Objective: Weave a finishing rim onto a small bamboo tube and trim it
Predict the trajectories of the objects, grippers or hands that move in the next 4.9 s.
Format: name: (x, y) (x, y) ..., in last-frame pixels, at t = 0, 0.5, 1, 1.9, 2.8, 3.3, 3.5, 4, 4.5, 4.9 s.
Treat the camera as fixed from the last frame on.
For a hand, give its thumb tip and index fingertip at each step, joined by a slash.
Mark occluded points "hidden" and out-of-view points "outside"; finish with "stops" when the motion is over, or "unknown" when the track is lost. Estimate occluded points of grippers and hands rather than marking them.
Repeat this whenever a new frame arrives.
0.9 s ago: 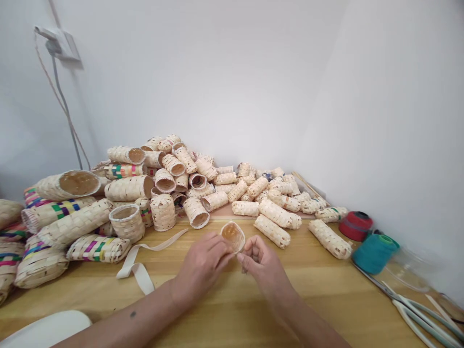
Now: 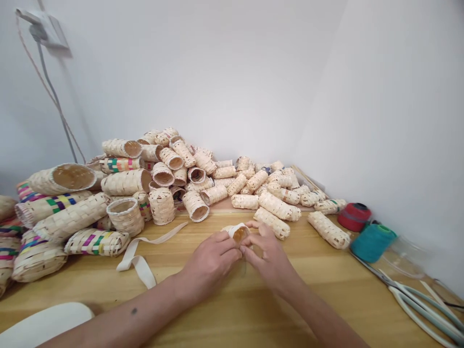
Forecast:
small woven bamboo tube with white rim: (236, 238) (245, 259) (238, 271) (235, 248) (234, 242) (234, 241) (234, 242) (231, 251) (230, 256) (230, 258)
needle with thin thread: (244, 266) hidden hidden hidden hidden hidden hidden hidden hidden (252, 279)
left hand: (242, 255)/(244, 260) (249, 259)/(241, 269) (240, 253)/(232, 262) (236, 241)/(242, 224) (238, 263)/(243, 227) (239, 265)/(242, 224) (239, 263)/(241, 225) (237, 255)/(245, 227) (238, 256)/(247, 230) (237, 254)/(247, 232)
right hand: (242, 246)/(240, 253) (300, 202)/(298, 209) (318, 206)/(315, 211) (247, 246)/(247, 253) (255, 248)/(246, 256) (255, 245)/(246, 255) (256, 246)/(246, 256) (254, 250)/(240, 254) (256, 248)/(236, 252) (255, 248)/(235, 251)

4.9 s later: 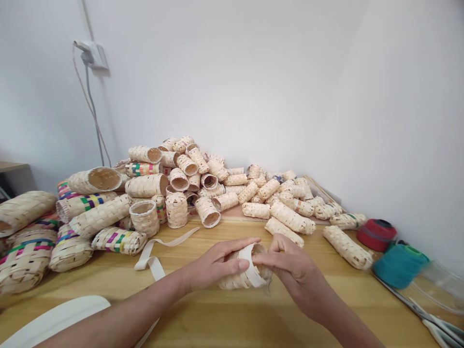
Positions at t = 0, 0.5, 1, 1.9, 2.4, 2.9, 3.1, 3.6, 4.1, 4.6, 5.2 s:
small woven bamboo tube with white rim: (244, 268) (244, 270) (243, 271) (244, 275) (244, 271) (244, 265) (244, 263) (243, 265) (239, 247) (240, 241) (245, 249)
needle with thin thread: (268, 291) (266, 290) (268, 291) (268, 296) hidden hidden hidden hidden hidden hidden (261, 249)
left hand: (251, 264)/(260, 242) (251, 263)/(261, 242) (251, 264)/(261, 242) (252, 269)/(264, 244) (255, 263)/(264, 242) (255, 262)/(253, 231) (253, 268)/(251, 230) (253, 262)/(260, 250) (243, 240)/(241, 244) (246, 248)/(243, 253) (252, 262)/(251, 265)
right hand: (269, 259)/(250, 261) (267, 259)/(248, 260) (264, 258)/(252, 266) (261, 258)/(258, 271) (259, 256)/(255, 261) (262, 257)/(252, 252) (261, 257)/(258, 266) (264, 256)/(256, 265) (292, 235)/(290, 243) (318, 214)/(316, 220) (260, 247)/(261, 255)

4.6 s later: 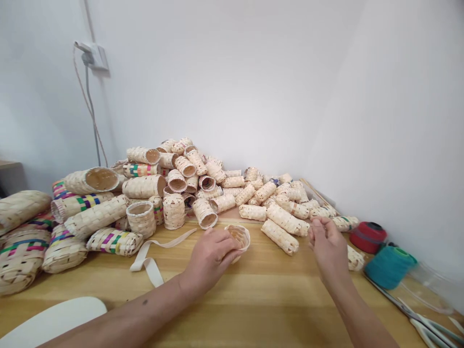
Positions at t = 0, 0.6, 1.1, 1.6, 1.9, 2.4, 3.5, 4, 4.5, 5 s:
small woven bamboo tube with white rim: (236, 242) (242, 250) (244, 251) (237, 239) (238, 239) (234, 245) (243, 252) (238, 237) stops
needle with thin thread: hidden (257, 250) (262, 276) hidden hidden hidden hidden (246, 250) (250, 271) (248, 273)
left hand: (242, 249)/(239, 254) (248, 262)/(247, 266) (248, 263)/(247, 267) (241, 250)/(240, 255) (242, 250)/(240, 255) (235, 235)/(234, 241) (243, 244)/(241, 251) (241, 246)/(241, 251) (239, 250)/(241, 260) (241, 250)/(243, 253)
right hand: (312, 216)/(310, 222) (256, 248)/(257, 256) (262, 240)/(263, 251) (245, 259)/(246, 258) (250, 259)/(257, 272) (281, 225)/(275, 227) (257, 251)/(249, 253) (255, 252)/(246, 255) (250, 253)/(248, 265) (247, 256)/(246, 256)

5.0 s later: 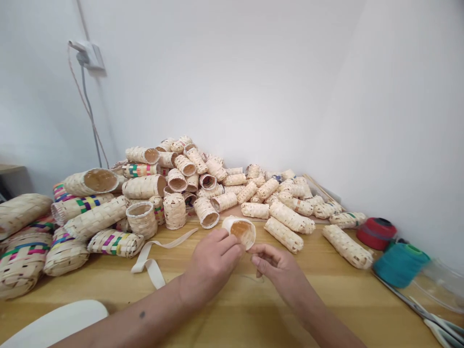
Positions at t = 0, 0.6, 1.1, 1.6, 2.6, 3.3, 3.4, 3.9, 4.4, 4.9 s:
small woven bamboo tube with white rim: (239, 234) (243, 241) (261, 275) (255, 277) (249, 251) (247, 251) (249, 249) (262, 260) (258, 259) (254, 257)
left hand: (243, 251)/(245, 253) (250, 262)/(252, 261) (259, 287)/(254, 291) (256, 266)/(249, 275) (248, 251)/(250, 222) (244, 260)/(249, 234) (243, 260)/(250, 244) (248, 273)/(254, 248) (253, 291)/(258, 252) (249, 281)/(253, 250)
right hand: (249, 257)/(249, 256) (259, 254)/(247, 253) (278, 235)/(278, 245) (318, 215)/(319, 224) (261, 257)/(261, 266) (276, 255)/(257, 249) (274, 259)/(259, 262) (284, 242)/(279, 251) (293, 230)/(290, 233) (274, 255)/(280, 262)

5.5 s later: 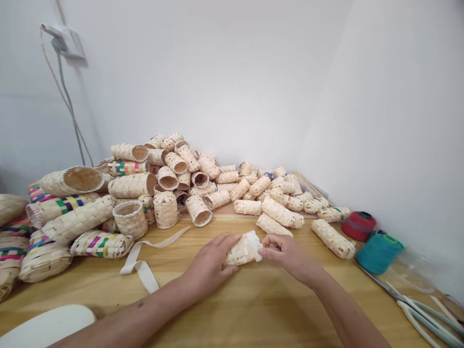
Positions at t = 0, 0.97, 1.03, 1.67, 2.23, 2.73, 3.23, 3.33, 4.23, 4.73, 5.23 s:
small woven bamboo tube with white rim: (243, 249) (239, 249) (237, 248) (238, 265) (234, 257) (236, 245) (240, 250) (240, 251) (241, 253) (233, 259) (235, 270)
needle with thin thread: hidden hidden hidden hidden hidden hidden (257, 263) (257, 263) (259, 270) (260, 274) (263, 287)
left hand: (233, 267)/(243, 237) (237, 264)/(239, 232) (238, 267)/(237, 234) (244, 267)/(249, 239) (235, 245)/(241, 231) (242, 260)/(237, 227) (233, 255)/(240, 242) (234, 257)/(240, 243) (238, 267)/(242, 235) (242, 253)/(250, 232) (245, 259)/(255, 240)
right hand: (259, 250)/(266, 257) (263, 232)/(258, 238) (268, 229)/(263, 231) (267, 231)/(275, 246) (259, 243)/(250, 243) (266, 245)/(255, 246) (272, 251)/(258, 264) (272, 251)/(257, 264) (265, 256)/(255, 269) (252, 251)/(253, 263) (253, 255)/(255, 271)

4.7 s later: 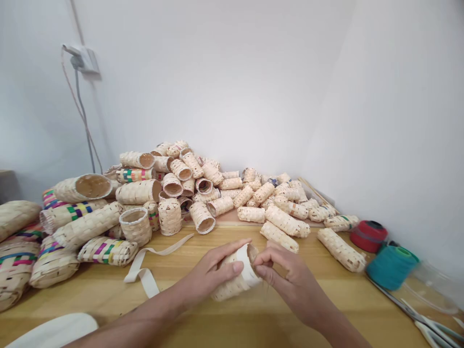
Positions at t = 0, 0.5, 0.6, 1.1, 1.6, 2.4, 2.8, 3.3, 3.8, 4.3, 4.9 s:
small woven bamboo tube with white rim: (236, 272) (239, 284) (239, 285) (237, 278) (236, 268) (232, 243) (221, 241) (241, 255) (242, 256) (240, 251) (237, 248)
needle with thin thread: (264, 289) (267, 304) (268, 305) hidden hidden hidden hidden hidden hidden hidden hidden
left hand: (246, 266)/(253, 243) (249, 272)/(258, 251) (250, 275)/(260, 254) (248, 269)/(255, 247) (246, 265)/(245, 238) (234, 250)/(230, 225) (223, 234)/(213, 220) (237, 265)/(234, 245) (243, 270)/(241, 267) (239, 263)/(235, 264) (238, 261)/(232, 262)
right hand: (256, 264)/(257, 276) (257, 268)/(259, 286) (256, 270)/(260, 290) (256, 266)/(257, 275) (255, 267)/(247, 265) (284, 266)/(277, 279) (337, 215)/(339, 230) (259, 267)/(251, 252) (255, 265)/(251, 253) (252, 260)/(261, 276) (262, 252)/(272, 268)

